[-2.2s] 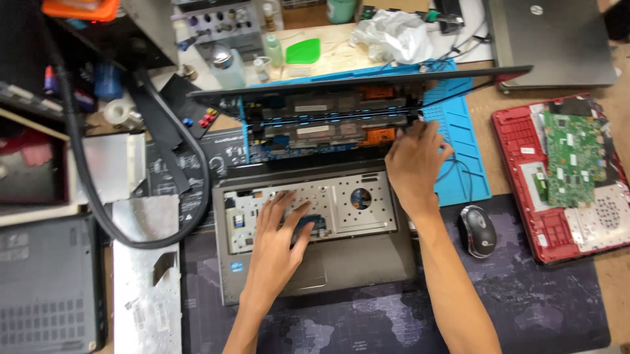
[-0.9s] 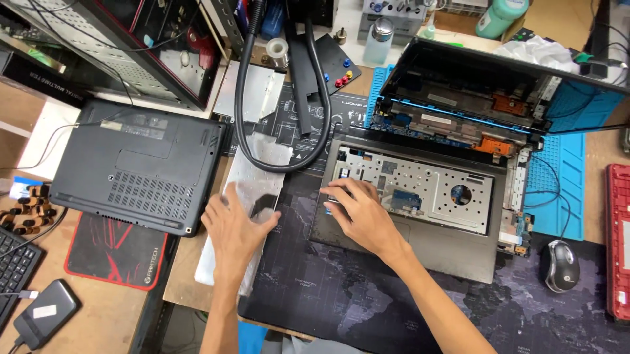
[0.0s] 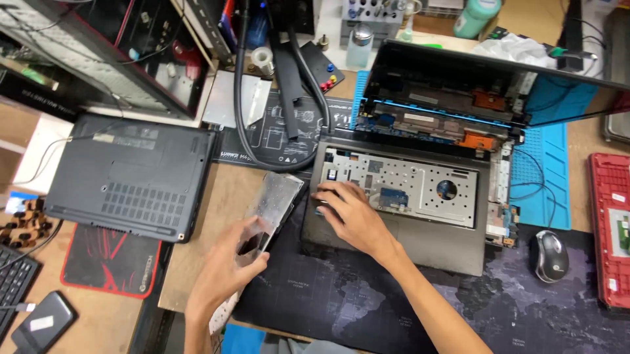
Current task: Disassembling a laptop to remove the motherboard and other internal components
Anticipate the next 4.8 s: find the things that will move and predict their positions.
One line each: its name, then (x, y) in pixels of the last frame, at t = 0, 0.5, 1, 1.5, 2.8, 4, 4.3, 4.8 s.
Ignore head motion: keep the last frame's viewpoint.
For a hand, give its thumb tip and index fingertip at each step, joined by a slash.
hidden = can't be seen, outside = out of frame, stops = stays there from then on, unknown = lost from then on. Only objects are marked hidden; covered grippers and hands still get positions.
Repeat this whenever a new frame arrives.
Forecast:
black laptop keyboard with silver backing: (254, 246) (220, 255) (333, 186) (401, 175) (403, 188) stops
grey laptop palm rest top case: (397, 202) (397, 204) (416, 217) (403, 212) (409, 205) (407, 204) (401, 205) (399, 204)
left hand: (265, 255)/(259, 220) (204, 252)/(209, 230) (329, 203)/(309, 186) (390, 261)/(383, 231) (376, 225)/(366, 190) (334, 180)/(322, 162) (319, 173)/(319, 167) (325, 172)/(324, 171)
right hand: (320, 209)/(314, 197) (320, 208)/(314, 196) (367, 182)/(370, 166) (412, 158)/(419, 143) (386, 207)/(407, 168) (387, 201)/(403, 166) (385, 200)/(402, 166) (386, 200)/(409, 164)

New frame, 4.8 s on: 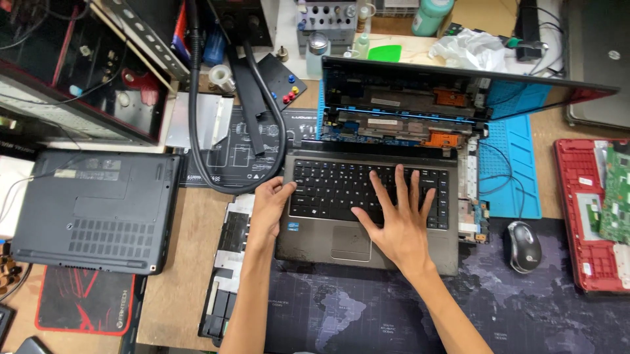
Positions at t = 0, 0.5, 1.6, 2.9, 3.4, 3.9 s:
black laptop keyboard with silver backing: (368, 194) (371, 194) (369, 195) (174, 211) (118, 192) (93, 190)
grey laptop palm rest top case: (368, 212) (370, 211) (369, 212) (164, 233) (105, 213) (81, 210)
left hand: (295, 185)/(295, 185) (294, 180)/(294, 182) (292, 175)/(294, 179) (87, 201)/(89, 207) (62, 187)/(47, 179) (181, 220)/(166, 197)
right hand: (353, 211)/(371, 173) (384, 200)/(430, 174) (339, 199)/(367, 172) (226, 234)/(229, 207) (161, 226)/(174, 192) (194, 259)/(189, 236)

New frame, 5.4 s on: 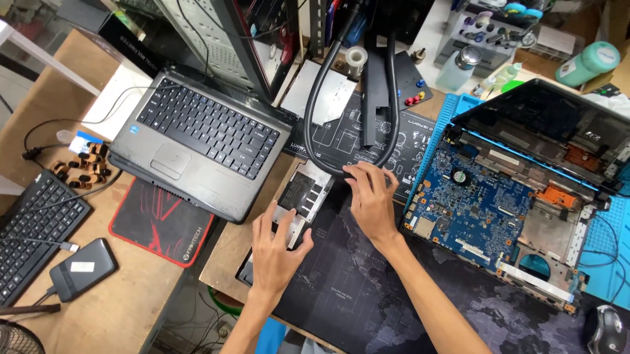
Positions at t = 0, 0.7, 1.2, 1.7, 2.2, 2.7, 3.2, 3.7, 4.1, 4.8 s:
narrow black and silver cover panel: (290, 216) (280, 182) (280, 188) stops
black Acer laptop with exposed blue motherboard: (507, 197) (507, 197) (507, 197) (517, 205) (525, 206) (505, 207) (506, 208) (512, 205) (533, 213) (536, 235)
blue-handled screwdriver: hidden hidden hidden hidden hidden hidden (478, 34) (567, 121) outside outside
left hand: (307, 230)/(294, 212) (314, 191)/(308, 184) (401, 221)/(397, 209) (431, 209)/(426, 185) (434, 147)/(440, 140) (425, 140)/(440, 136) (430, 140)/(439, 138) (437, 152)/(443, 146) (466, 256)/(468, 233) (448, 285)/(469, 276)
right hand: (349, 179)/(346, 169) (340, 187)/(338, 175) (541, 189)/(550, 172) outside (609, 220)/(607, 215) (496, 99)/(480, 76) (480, 71)/(468, 27) outside (573, 226)/(626, 199) outside/(617, 241)

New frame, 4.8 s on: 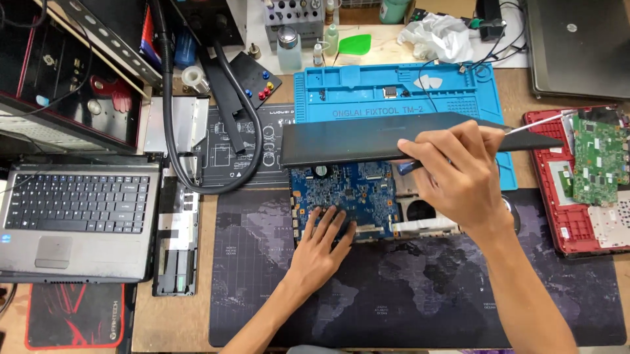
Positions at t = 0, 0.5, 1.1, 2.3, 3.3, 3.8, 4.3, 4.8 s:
black Acer laptop with exposed blue motherboard: (379, 167) (377, 179) (367, 172) (368, 173) (377, 172) stops
blue-handled screwdriver: (472, 148) (464, 117) (433, 137) (303, 136) (288, 135) (290, 137) (292, 133) (296, 136)
left hand: (350, 242)/(356, 226) (349, 253)/(352, 234) (337, 237)/(334, 218) (296, 161)/(299, 157) (301, 162)/(300, 159) stops
right hand: (423, 147)/(402, 148) (405, 122)/(402, 116) (416, 141)/(397, 95) (302, 136)/(313, 116) (286, 151)/(295, 140) (290, 146)/(294, 141) (294, 142)/(296, 137) (296, 150)/(304, 144)

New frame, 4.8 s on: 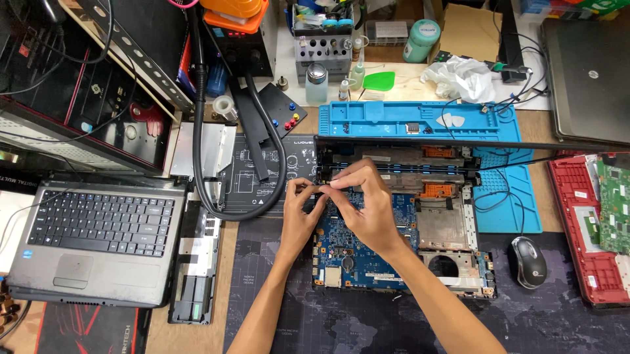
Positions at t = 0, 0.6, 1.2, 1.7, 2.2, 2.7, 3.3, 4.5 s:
blue-handled screwdriver: (330, 177) (333, 176) (333, 177) (333, 175) (329, 174) (327, 176) (329, 177) (416, 173)
right hand: (328, 190)/(337, 186) (328, 189)/(340, 184) (337, 183)/(339, 176) (335, 183)/(342, 177) (331, 180)/(341, 170) (328, 185)/(331, 178) (333, 185)/(333, 177) (391, 176)/(420, 133)

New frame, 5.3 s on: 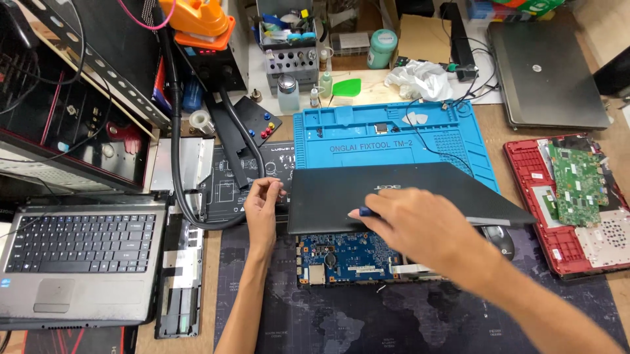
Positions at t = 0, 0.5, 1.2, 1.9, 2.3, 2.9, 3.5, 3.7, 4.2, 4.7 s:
black Acer laptop with exposed blue motherboard: (386, 211) (384, 210) (384, 210) (383, 206) (376, 206) (372, 206) (375, 208) (374, 207) (378, 207) (381, 212)
blue-handled screwdriver: (372, 212) (330, 150) (401, 108) (384, 90) (287, 64) (265, 60) hidden hidden hidden hidden
slim dark precision screwdriver: hidden hidden hidden hidden hidden hidden (279, 68) (282, 67) (285, 70) (324, 229)
left hand: (275, 181)/(277, 181) (320, 150)/(323, 152) (285, 139)/(296, 136) (283, 170)/(297, 164) (279, 170)/(292, 163) (277, 169)/(291, 162) (278, 169)/(292, 163) (278, 170)/(292, 163) (279, 170)/(292, 165) (287, 197)/(292, 178)
right hand: (365, 218)/(371, 217) (329, 155)/(327, 144) (399, 122)/(398, 121) (380, 96)/(383, 96) (282, 73)/(282, 54) (269, 75)/(264, 65) (285, 64)/(286, 64) (282, 70)/(285, 63) (286, 74)/(290, 76) (346, 232)/(327, 212)

